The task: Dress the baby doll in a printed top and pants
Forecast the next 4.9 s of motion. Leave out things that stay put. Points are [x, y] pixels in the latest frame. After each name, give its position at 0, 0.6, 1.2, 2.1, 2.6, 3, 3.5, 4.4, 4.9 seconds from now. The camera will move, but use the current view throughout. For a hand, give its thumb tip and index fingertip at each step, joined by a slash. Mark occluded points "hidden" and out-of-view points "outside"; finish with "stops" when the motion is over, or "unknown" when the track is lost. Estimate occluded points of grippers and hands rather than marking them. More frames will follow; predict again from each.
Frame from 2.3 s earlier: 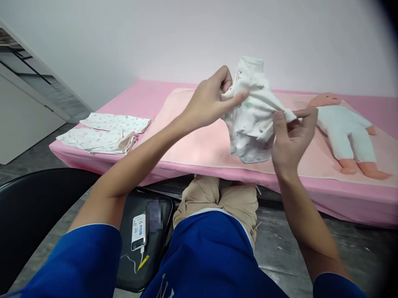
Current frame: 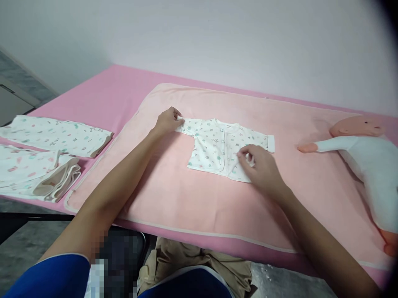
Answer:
left hand: [182, 124]/[179, 117] [227, 139]/[218, 136] [228, 133]/[220, 130] [198, 124]/[196, 124] [206, 125]/[206, 122] [217, 130]/[218, 121] [234, 138]/[226, 137] [259, 148]/[255, 137] [257, 151]/[254, 137]
right hand: [239, 155]/[239, 157] [215, 165]/[223, 169] [216, 166]/[224, 172] [179, 161]/[172, 152] [182, 171]/[171, 157] [219, 168]/[222, 168] [232, 174]/[240, 177] [257, 181]/[251, 176] [259, 180]/[253, 178]

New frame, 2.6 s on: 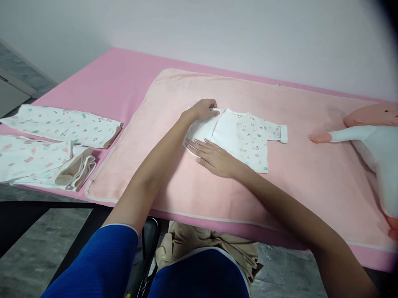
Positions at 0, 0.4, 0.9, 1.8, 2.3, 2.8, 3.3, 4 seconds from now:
left hand: [217, 114]/[216, 111] [229, 120]/[229, 111] [246, 129]/[238, 128] [272, 138]/[267, 127] [270, 141]/[265, 127] [260, 140]/[261, 125] [232, 167]/[242, 152] [201, 114]/[192, 110]
right hand: [197, 161]/[184, 147] [234, 159]/[236, 158] [246, 165]/[253, 168] [270, 171]/[264, 166] [274, 170]/[267, 168] [260, 165]/[257, 143] [261, 168]/[253, 150] [278, 128]/[285, 133]

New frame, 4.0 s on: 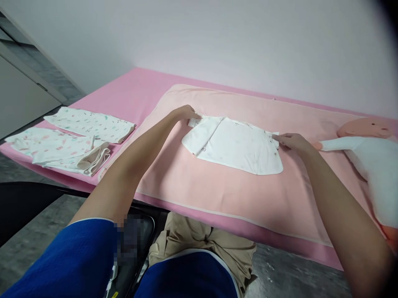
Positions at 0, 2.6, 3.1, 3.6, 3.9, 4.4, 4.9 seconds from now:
white printed baby top: [235, 145] [229, 138] [229, 138] [229, 138] [229, 138] [229, 138] [223, 146]
baby doll with white cloth body: [377, 166] [343, 173] [260, 156] [239, 154] [248, 147] [246, 152] [246, 151]
left hand: [203, 120]/[196, 117] [313, 144]/[302, 138] [227, 115]/[220, 112] [222, 123]/[212, 117] [219, 128]/[212, 121] [210, 135]/[212, 127] [218, 136]/[213, 119]

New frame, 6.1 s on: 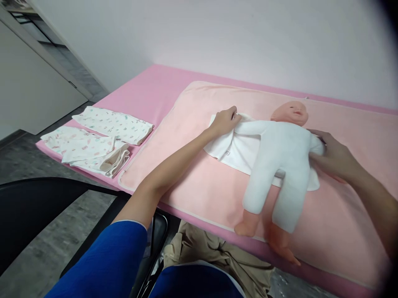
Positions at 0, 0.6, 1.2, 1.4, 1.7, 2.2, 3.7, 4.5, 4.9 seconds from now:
white printed baby top: [241, 149] [278, 163] [277, 162] [281, 164] [284, 164] [284, 164] [283, 154] [286, 156] [289, 156]
baby doll with white cloth body: [283, 157] [253, 145] [252, 146] [254, 147] [254, 149] [249, 150] [246, 145] [246, 145] [253, 154]
left hand: [237, 116]/[232, 119] [238, 110]/[233, 114] [241, 108]/[237, 114] [252, 112]/[248, 113] [315, 128]/[310, 130] [295, 143]/[289, 134] [287, 137]/[285, 128] [287, 132]/[292, 128] [239, 134]/[237, 129]
right hand: [307, 151]/[307, 133] [280, 134]/[278, 120] [282, 136]/[279, 124] [280, 138]/[279, 125] unknown

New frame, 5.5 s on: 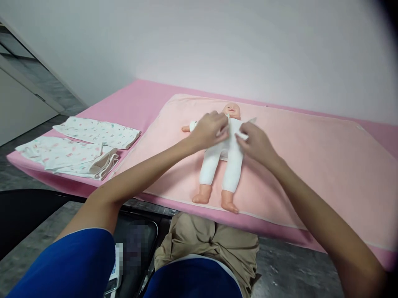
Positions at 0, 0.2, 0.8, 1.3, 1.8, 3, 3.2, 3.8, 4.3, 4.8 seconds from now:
white printed baby top: [225, 139] [226, 137] [225, 137] [225, 141] [225, 139] [229, 133] stops
baby doll with white cloth body: [225, 149] [225, 149] [225, 149] [225, 149] [225, 149] [231, 144] stops
left hand: [224, 131]/[222, 132] [216, 150]/[217, 142] [212, 154]/[208, 150] [230, 123]/[230, 119] [224, 123]/[228, 115] [204, 129]/[202, 122] [200, 132]/[199, 125] [199, 130]/[200, 125] [208, 138]/[204, 131] [216, 148]/[216, 148]
right hand: [240, 137]/[245, 140] [236, 155]/[240, 146] [243, 172]/[243, 170] [237, 126]/[246, 132] [240, 118]/[237, 120] [262, 143]/[263, 139] [263, 148]/[267, 133] [265, 147]/[270, 132] [255, 160]/[255, 157] [252, 144]/[257, 142]

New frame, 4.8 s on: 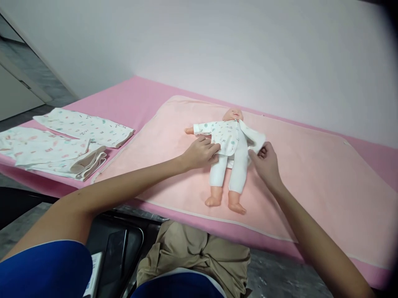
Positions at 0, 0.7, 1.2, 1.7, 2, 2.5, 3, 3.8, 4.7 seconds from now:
white printed baby top: [229, 138] [230, 141] [230, 136] [239, 146] [239, 145] [237, 147] [230, 150] stops
left hand: [214, 153]/[214, 153] [210, 156]/[206, 152] [226, 157]/[228, 151] [194, 127]/[195, 136] [212, 124]/[209, 121] [221, 117]/[218, 120] [226, 117]/[220, 125] [212, 125]/[209, 125] [224, 119]/[221, 118]
right hand: [250, 152]/[255, 150] [248, 176]/[255, 175] [235, 159]/[239, 158] [275, 165]/[278, 177] [263, 146]/[270, 137] [252, 129]/[254, 133] [246, 126]/[240, 128] [251, 131]/[251, 136] [248, 129]/[245, 129]

